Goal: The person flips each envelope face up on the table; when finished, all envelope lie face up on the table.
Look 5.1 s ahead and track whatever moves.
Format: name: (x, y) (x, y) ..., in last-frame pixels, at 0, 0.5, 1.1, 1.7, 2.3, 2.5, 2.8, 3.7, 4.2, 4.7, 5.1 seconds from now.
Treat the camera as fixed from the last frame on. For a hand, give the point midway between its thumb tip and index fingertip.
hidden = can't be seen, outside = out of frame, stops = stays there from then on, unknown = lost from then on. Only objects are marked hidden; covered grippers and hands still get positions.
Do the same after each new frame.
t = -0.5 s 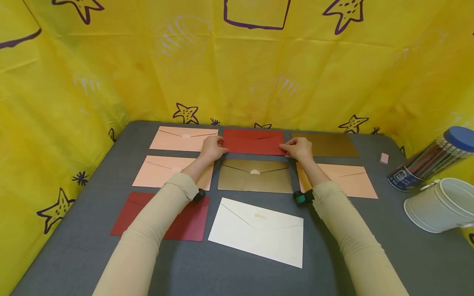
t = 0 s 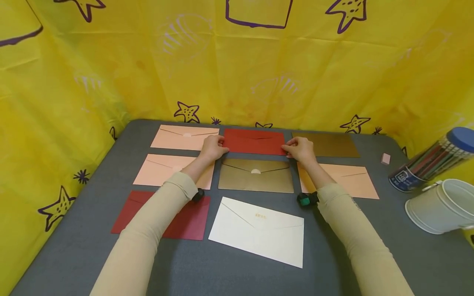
gold envelope: (327, 145) (327, 145) (327, 145) (327, 145) (330, 144) (329, 144) (328, 144) (321, 146) (314, 142) (310, 137) (310, 142)
left hand: (223, 143) (235, 140) (283, 148) (298, 149) (299, 149) (298, 148) (298, 146) (299, 148) (291, 138) (285, 127) (292, 138)
right hand: (283, 146) (307, 144) (344, 145) (355, 150) (359, 149) (359, 150) (358, 152) (330, 150) (326, 143) (325, 134) (320, 135)

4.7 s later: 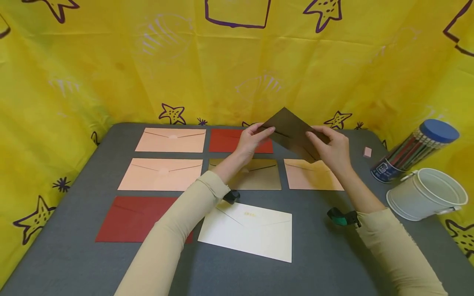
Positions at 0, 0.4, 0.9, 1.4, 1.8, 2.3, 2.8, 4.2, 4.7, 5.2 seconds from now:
gold envelope: (293, 134) (293, 139) (297, 139) (294, 152) (289, 143) (300, 138) (309, 140) stops
left hand: (269, 126) (277, 136) (283, 166) (268, 165) (258, 140) (265, 145) (280, 148) (264, 155) (229, 205) (214, 225)
right hand: (308, 131) (303, 132) (311, 131) (323, 135) (322, 143) (332, 143) (339, 143) (330, 145) (282, 199) (273, 233)

